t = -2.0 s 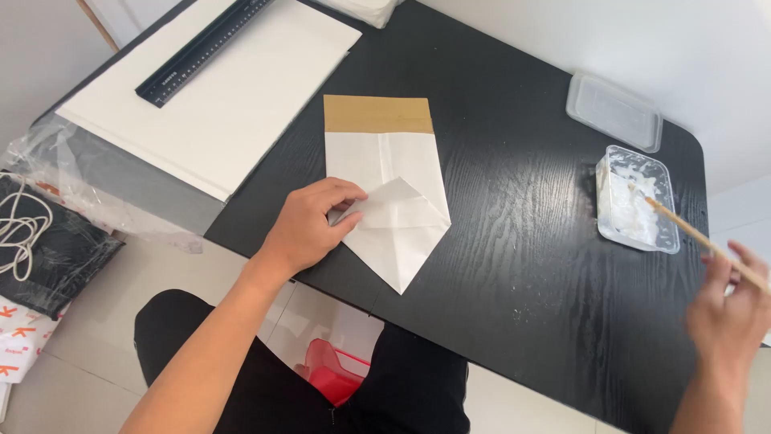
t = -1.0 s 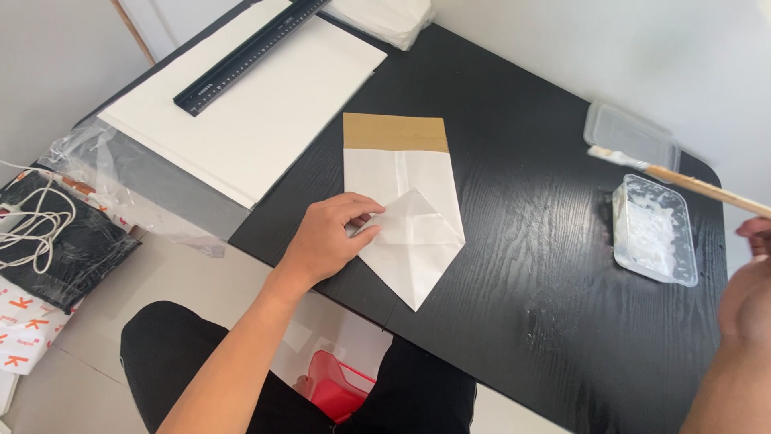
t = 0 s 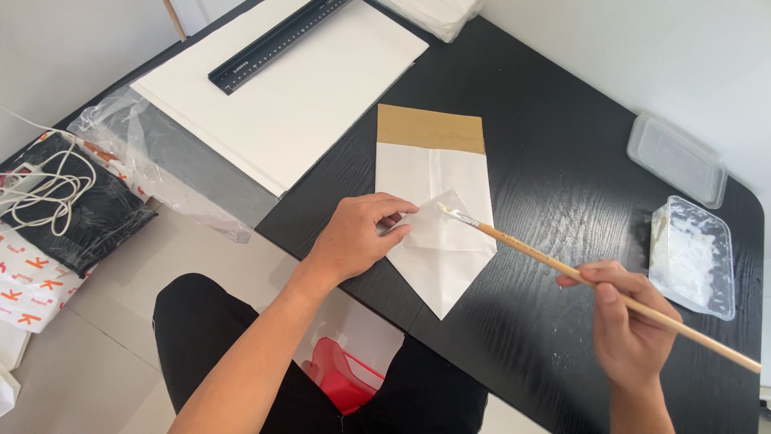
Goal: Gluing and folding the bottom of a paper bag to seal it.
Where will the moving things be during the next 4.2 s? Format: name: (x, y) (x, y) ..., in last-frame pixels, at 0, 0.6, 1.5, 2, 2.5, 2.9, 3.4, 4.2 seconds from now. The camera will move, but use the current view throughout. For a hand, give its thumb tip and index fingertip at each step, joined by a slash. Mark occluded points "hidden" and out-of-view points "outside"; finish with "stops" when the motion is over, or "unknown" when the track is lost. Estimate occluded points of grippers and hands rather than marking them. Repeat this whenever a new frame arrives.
wooden-handled glue brush: (576, 275) (530, 303) (516, 306) (507, 314) (509, 312) (524, 307) (523, 305) (520, 301)
right hand: (606, 288)/(593, 280) (538, 316)/(546, 319) (520, 320)/(528, 323) (508, 322)/(516, 323) (508, 321)/(517, 322) (521, 314)/(530, 317) (520, 313)/(528, 315) (518, 313)/(523, 316)

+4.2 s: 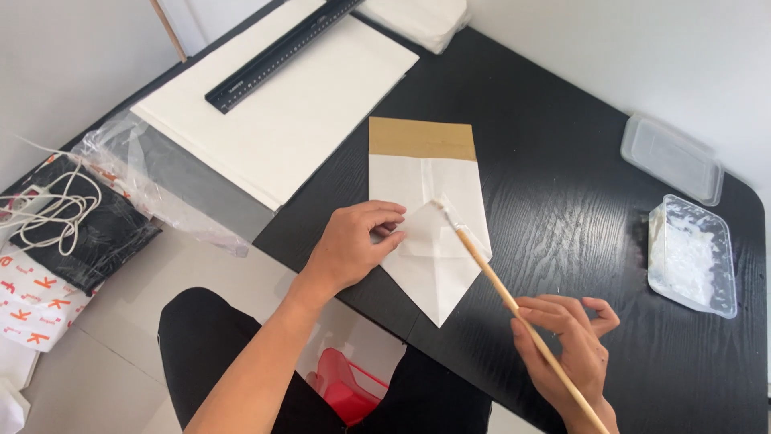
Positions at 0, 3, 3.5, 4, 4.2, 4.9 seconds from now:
wooden-handled glue brush: (516, 310) hidden hidden outside outside outside
left hand: (402, 238)/(405, 224) (392, 224)/(389, 214) (389, 223)/(390, 210) (389, 227)/(391, 213) stops

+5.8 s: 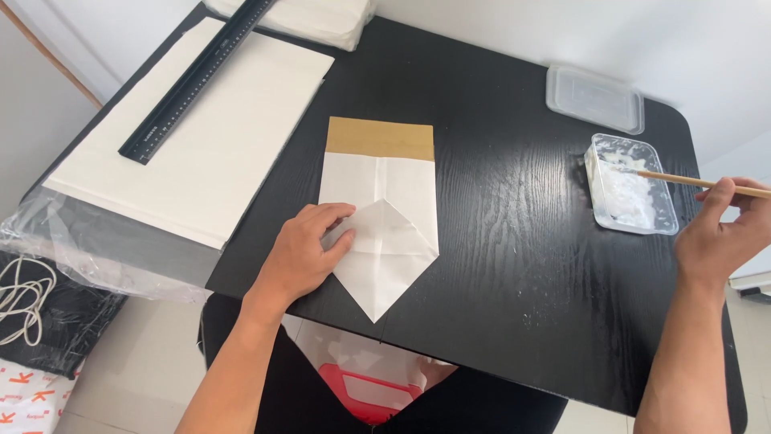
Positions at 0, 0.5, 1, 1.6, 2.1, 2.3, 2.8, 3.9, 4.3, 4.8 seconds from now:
wooden-handled glue brush: (708, 184) (705, 182) (702, 181) (705, 181) (651, 154) (626, 142) (565, 165) (519, 151) stops
left hand: (349, 234)/(355, 211) (348, 235)/(353, 214) (347, 234)/(351, 215) (347, 234)/(350, 213) (348, 225)/(352, 208) (349, 224)/(354, 207) (349, 226)/(355, 205) (350, 222)/(353, 201) stops

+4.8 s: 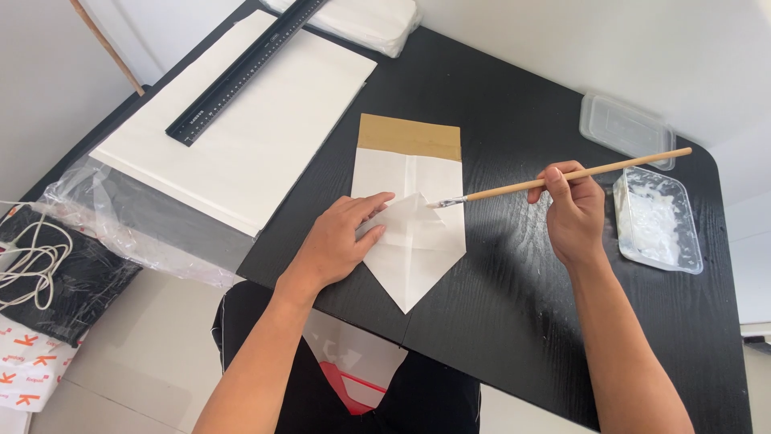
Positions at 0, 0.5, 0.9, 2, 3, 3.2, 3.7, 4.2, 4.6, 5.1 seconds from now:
right hand: (553, 167)/(537, 178) (554, 166)/(537, 177) (549, 168)/(535, 178) (547, 166)/(533, 176) (548, 168)/(532, 177) (547, 168)/(532, 175) (557, 175)/(551, 174) (538, 189)/(534, 187) stops

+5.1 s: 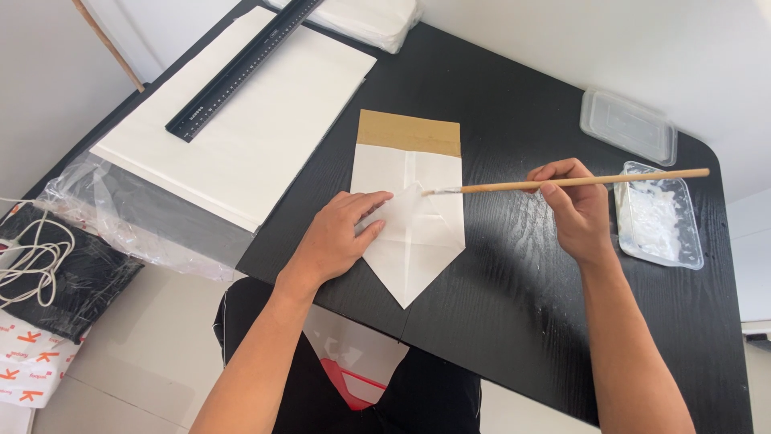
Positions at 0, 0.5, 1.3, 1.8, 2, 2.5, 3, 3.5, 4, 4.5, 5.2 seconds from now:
wooden-handled glue brush: (565, 182) (560, 182) (561, 181) (570, 187) (559, 184) (676, 188) (736, 277) (706, 288) (714, 286) stops
right hand: (540, 180)/(534, 180) (539, 178)/(533, 178) (543, 177)/(536, 175) (544, 186)/(538, 187) (539, 182)/(532, 182) (675, 186)/(677, 183) (728, 271)/(733, 258) (726, 330)/(764, 296) (628, 312)/(660, 288) (447, 239)/(445, 192) (433, 237)/(434, 202)

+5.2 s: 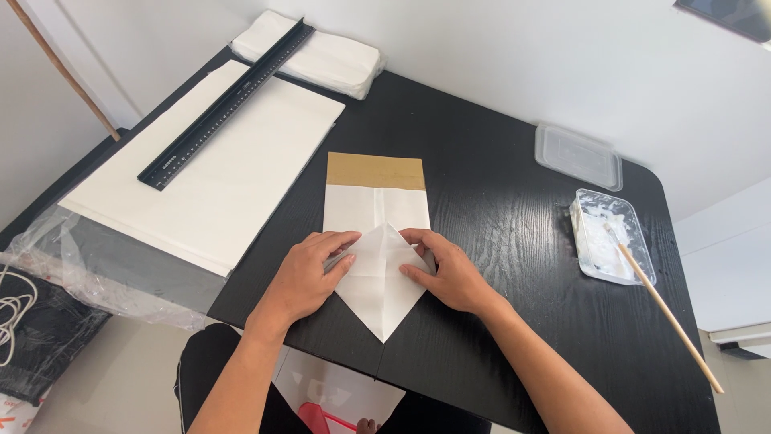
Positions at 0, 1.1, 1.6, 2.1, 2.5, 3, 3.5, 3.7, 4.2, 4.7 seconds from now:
left hand: (353, 254)/(357, 237) (352, 256)/(357, 238) (352, 255)/(356, 237) (353, 258)/(356, 238) (353, 257)/(354, 239) (353, 262)/(354, 239) (353, 262)/(359, 243) (353, 263)/(360, 246) (353, 268)/(364, 262) (354, 270)/(368, 266)
right hand: (403, 270)/(402, 236) (405, 267)/(404, 240) (403, 267)/(405, 241) (403, 267)/(405, 244) (403, 266)/(404, 241) (405, 266)/(402, 243) (403, 267)/(396, 249) (401, 268)/(394, 251) (403, 269)/(391, 264) (404, 269)/(390, 271)

